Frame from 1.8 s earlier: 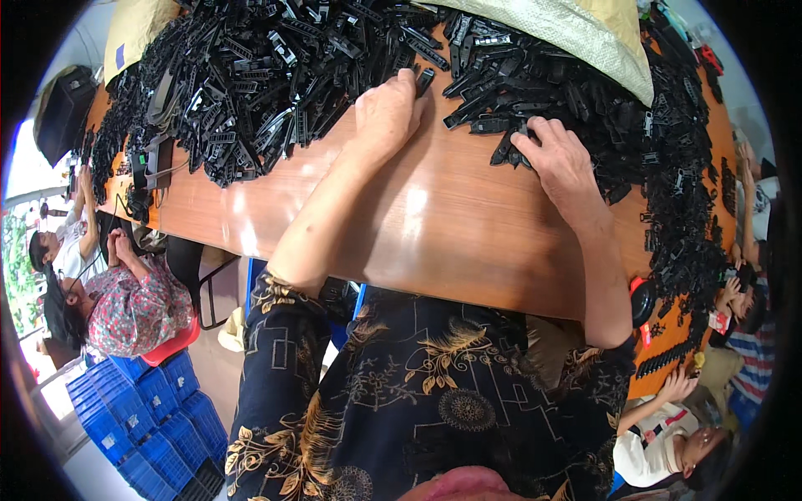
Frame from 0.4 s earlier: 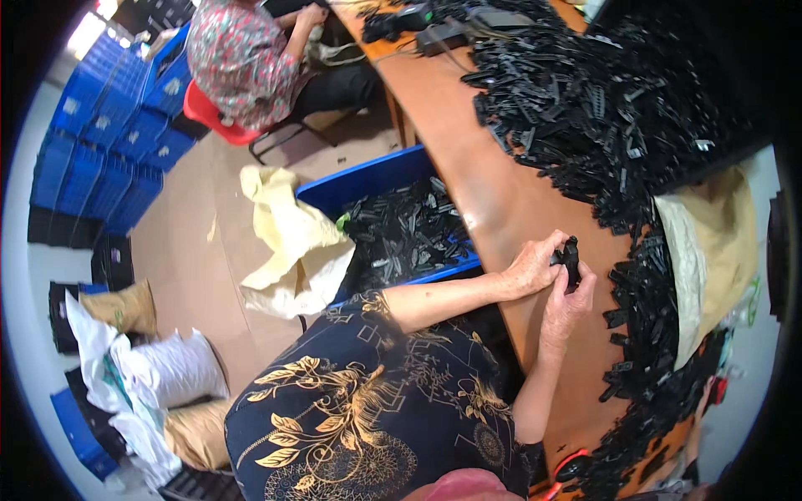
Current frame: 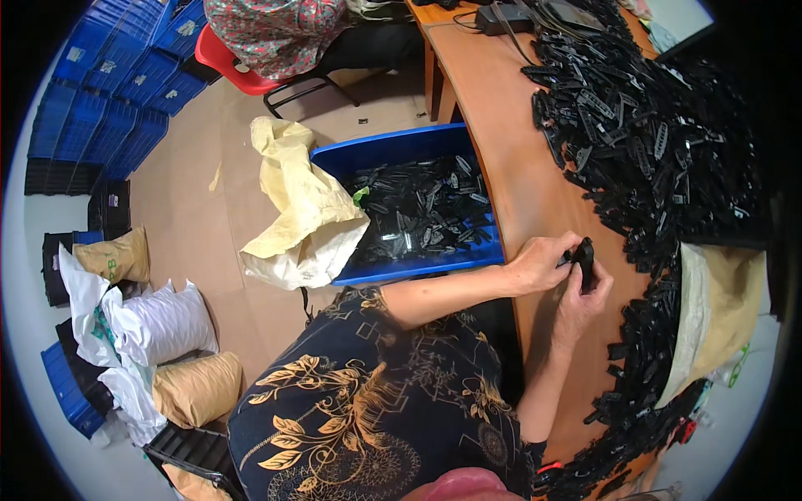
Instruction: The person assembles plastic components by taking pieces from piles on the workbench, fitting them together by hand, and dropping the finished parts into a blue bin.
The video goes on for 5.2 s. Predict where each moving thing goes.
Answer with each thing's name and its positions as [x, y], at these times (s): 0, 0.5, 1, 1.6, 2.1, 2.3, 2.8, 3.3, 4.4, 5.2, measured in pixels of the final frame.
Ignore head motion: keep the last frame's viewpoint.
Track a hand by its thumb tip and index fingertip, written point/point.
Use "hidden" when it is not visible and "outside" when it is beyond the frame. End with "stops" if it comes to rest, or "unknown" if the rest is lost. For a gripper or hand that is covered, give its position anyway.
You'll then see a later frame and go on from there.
black plastic slotted base piece: [569, 257] [536, 240] [514, 249] hidden hidden hidden hidden hidden hidden hidden
black plastic cover piece: [586, 264] [553, 254] [524, 259] hidden hidden hidden hidden hidden hidden hidden
black plastic cover piece: hidden hidden hidden hidden hidden hidden hidden [621, 347] [596, 344] [580, 339]
left hand: [572, 265]/[577, 244] [556, 248]/[555, 236] [522, 264]/[529, 245] [470, 209]/[482, 177] [657, 269]/[669, 261] [656, 256]/[666, 244] [639, 269]/[651, 262] [617, 298]/[624, 292] [602, 324]/[600, 326] [597, 322]/[584, 313]
right hand: [579, 267]/[590, 263] [546, 258]/[559, 249] [515, 271]/[520, 257] [559, 287]/[569, 282] [587, 283]/[588, 288] [587, 285]/[590, 289] [590, 283]/[589, 286] [618, 355]/[626, 349] [593, 353]/[603, 338] [568, 338]/[581, 326]

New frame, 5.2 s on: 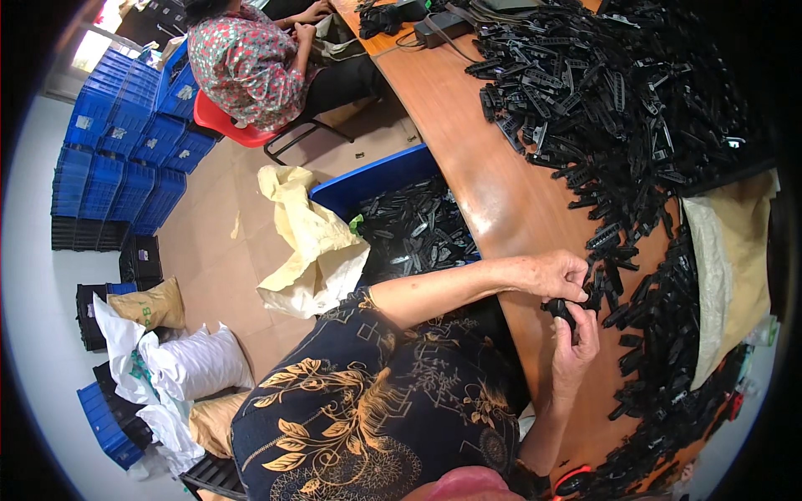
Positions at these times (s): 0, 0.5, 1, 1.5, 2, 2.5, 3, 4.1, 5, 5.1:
black plastic slotted base piece: [556, 306] [574, 302] [590, 298] [580, 291] [543, 309] [543, 313] hidden hidden hidden hidden
black plastic cover piece: [569, 321] [590, 310] [588, 309] [579, 300] [542, 320] [542, 319] hidden hidden hidden hidden
black plastic slotted base piece: hidden hidden hidden hidden [569, 295] [569, 295] [570, 283] [526, 308] [535, 292] [534, 291]
black plastic cover piece: hidden hidden [618, 310] [618, 310] [618, 310] [618, 310] [627, 301] [568, 322] [547, 303] [546, 302]
left hand: [584, 298]/[568, 291] [587, 308]/[594, 304] [583, 313]/[591, 293] [580, 310]/[587, 291] [540, 320]/[551, 298] [555, 296]/[552, 295] [554, 290]/[558, 277] [556, 299]/[559, 302] [548, 306]/[553, 291] [546, 305]/[551, 291]
right hand: [556, 321]/[567, 305] [568, 318]/[577, 311] [584, 316]/[591, 309] [574, 307]/[580, 300] [529, 332]/[550, 314] [548, 329]/[560, 324] [611, 311]/[625, 301] [556, 344]/[567, 333] [539, 314]/[555, 301] [538, 314]/[557, 300]

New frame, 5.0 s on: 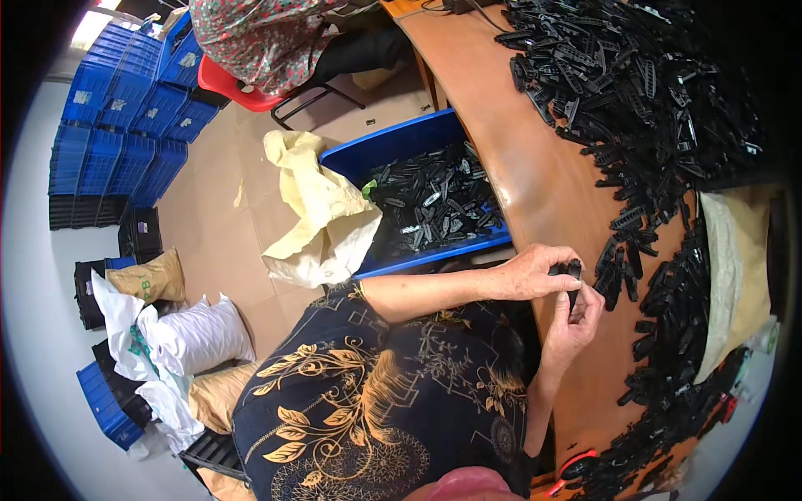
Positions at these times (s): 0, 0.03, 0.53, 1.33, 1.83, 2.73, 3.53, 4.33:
black plastic slotted base piece: [560, 269] [559, 268] [544, 258] [498, 200] hidden hidden hidden hidden
black plastic cover piece: [573, 282] [572, 281] [557, 270] hidden hidden hidden hidden hidden
black plastic slotted base piece: [605, 278] [605, 278] [605, 278] [605, 278] [613, 267] [621, 287] [604, 297] [596, 266]
black plastic cover piece: [648, 323] [648, 323] [648, 323] [648, 323] [643, 324] [617, 299] [597, 307] [583, 268]
left hand: [575, 285]/[578, 270] [573, 283]/[576, 270] [558, 276]/[565, 265] [497, 206]/[508, 192] [592, 268]/[608, 276] [609, 290]/[618, 275] [599, 304]/[608, 287] [601, 257]/[597, 260]
right hand: [563, 292]/[580, 281] [562, 292]/[581, 280] [542, 289]/[553, 271] [600, 333]/[603, 330] [643, 336]/[650, 322] [612, 312]/[628, 312] [584, 318]/[610, 312] [626, 343]/[639, 348]

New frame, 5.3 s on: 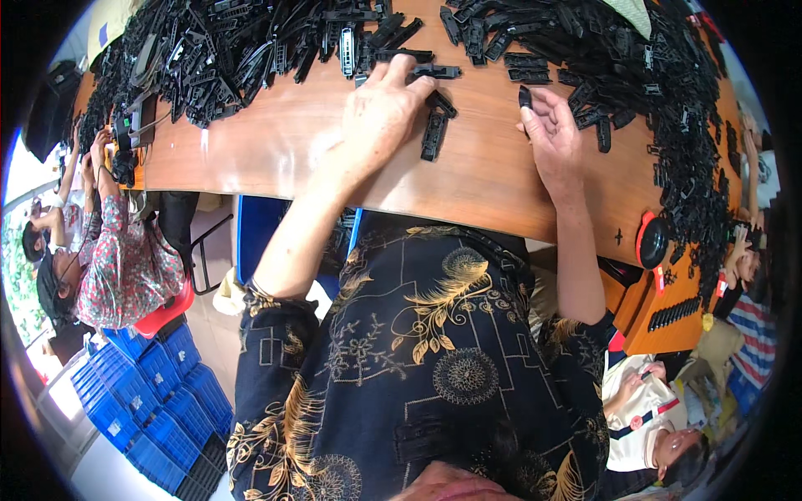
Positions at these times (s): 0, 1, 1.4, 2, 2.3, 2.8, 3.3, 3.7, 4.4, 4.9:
black plastic slotted base piece: [436, 100] [388, 109] [366, 150] [270, 217] hidden hidden hidden hidden hidden hidden
black plastic cover piece: [525, 100] [400, 120] [373, 158] [264, 224] hidden hidden hidden hidden hidden hidden
black plastic slotted base piece: [361, 95] [361, 95] [361, 95] [361, 95] [361, 95] [360, 128] [358, 169] [387, 136] [389, 133] [364, 92]
black plastic cover piece: [434, 135] [434, 135] [434, 135] [434, 135] [430, 142] [412, 145] [377, 171] [389, 147] [403, 143] hidden
left hand: [420, 102]/[428, 79] [403, 128]/[391, 104] [381, 161]/[377, 131] [288, 216]/[272, 197] [313, 155]/[312, 133] [358, 144]/[347, 132] [365, 175]/[377, 151] [391, 163]/[392, 122] [404, 145]/[399, 119] [393, 92]/[383, 93]
right hand: [523, 111]/[530, 93] [409, 137]/[408, 111] [383, 184]/[393, 143] [418, 175]/[404, 148] [458, 137]/[434, 124] [434, 148]/[420, 132] [405, 162]/[391, 150] [421, 152]/[417, 135] [406, 170]/[414, 139] [514, 113]/[521, 96]

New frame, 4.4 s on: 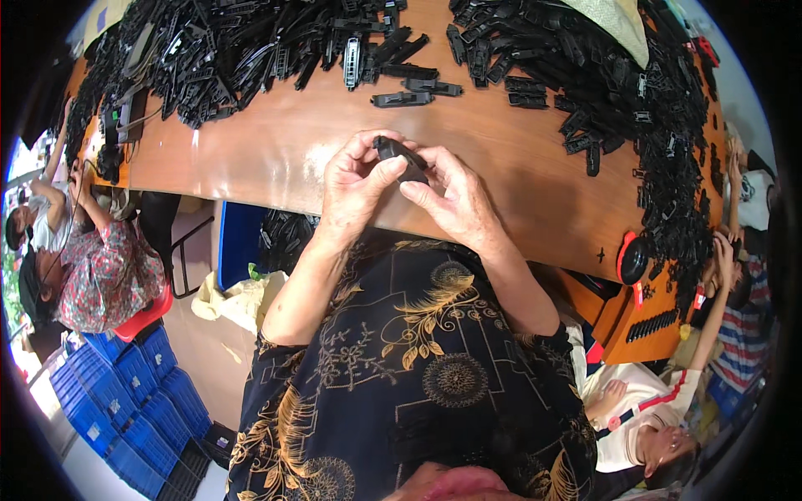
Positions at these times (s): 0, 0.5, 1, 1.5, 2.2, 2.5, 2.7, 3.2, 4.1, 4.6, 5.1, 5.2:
black plastic slotted base piece: [391, 150] [375, 98] hidden hidden hidden hidden hidden hidden hidden hidden hidden hidden
black plastic slotted base piece: [401, 99] [401, 99] [398, 106] [386, 131] [408, 126] [411, 117] [405, 99] hidden hidden hidden hidden hidden
black plastic cover piece: [528, 101] [528, 101] [524, 101] [421, 142] [425, 139] [428, 131] hidden hidden hidden hidden hidden hidden
black plastic slotted base piece: [432, 88] [432, 88] [432, 88] [432, 88] [432, 88] [432, 88] [432, 88] [434, 95] [440, 116] [377, 144] [267, 242] hidden
black plastic cover piece: [525, 85] [525, 85] [525, 85] [525, 85] [525, 85] [525, 85] [525, 85] [528, 95] [458, 129] [396, 152] [273, 249] hidden
left hand: [403, 163]/[399, 136] [393, 108]/[384, 107] [382, 119]/[381, 102] [395, 128]/[394, 107] [422, 141]/[416, 116] [427, 125]/[420, 115] [420, 106]/[419, 91] [437, 100]/[436, 80] [452, 121]/[450, 119] [382, 155]/[376, 141] [283, 245]/[276, 231] [263, 252]/[252, 240]
right hand: [403, 187]/[411, 156] [509, 135]/[516, 119] [535, 108]/[532, 94] [427, 154]/[424, 134] [420, 157]/[433, 134] [423, 152]/[436, 143] [483, 118]/[487, 96] [522, 109]/[518, 82] [464, 148]/[471, 140] [393, 176]/[408, 146] [434, 146]/[435, 126] [487, 102]/[484, 82]

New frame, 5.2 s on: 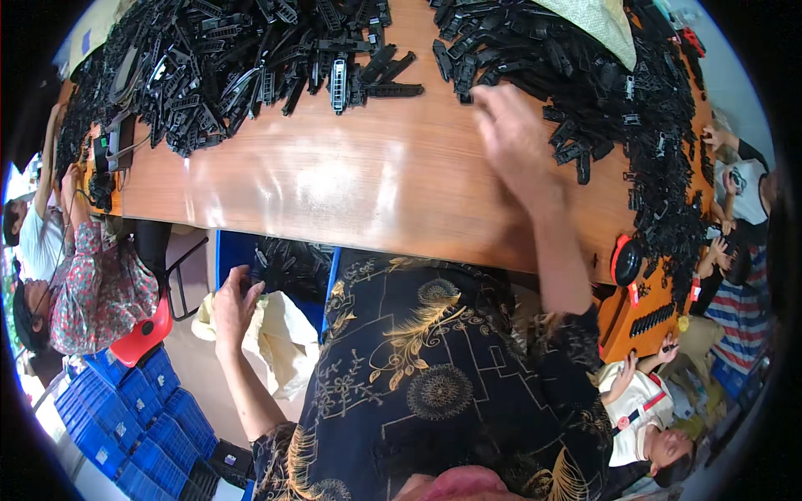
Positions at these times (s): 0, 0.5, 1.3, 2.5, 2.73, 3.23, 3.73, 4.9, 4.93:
black plastic slotted base piece: [393, 90] [401, 84] [423, 129] [405, 117] [353, 79] hidden hidden hidden hidden
black plastic cover piece: hidden [492, 95] [434, 153] [421, 132] hidden hidden hidden hidden hidden
black plastic slotted base piece: hidden hidden [385, 67] [385, 67] [385, 67] [385, 60] [453, 141] [403, 118] [396, 112]
black plastic cover piece: hidden hidden hidden [509, 78] [503, 79] [530, 95] [487, 151] [425, 131] [420, 130]
left hand: [259, 278]/[248, 266] [389, 102]/[402, 89] [425, 150]/[422, 120] [416, 120]/[413, 111] [382, 71]/[374, 87] [379, 70]/[371, 60] [454, 149]/[444, 113] [417, 121]/[412, 114] [414, 116]/[408, 113]
right hand: [475, 119]/[471, 99] [498, 104]/[497, 84] [456, 158]/[436, 140] [426, 148]/[432, 139] [500, 100]/[503, 78] [524, 98]/[529, 75] [487, 157]/[485, 133] [420, 156]/[428, 137] [418, 154]/[427, 133]

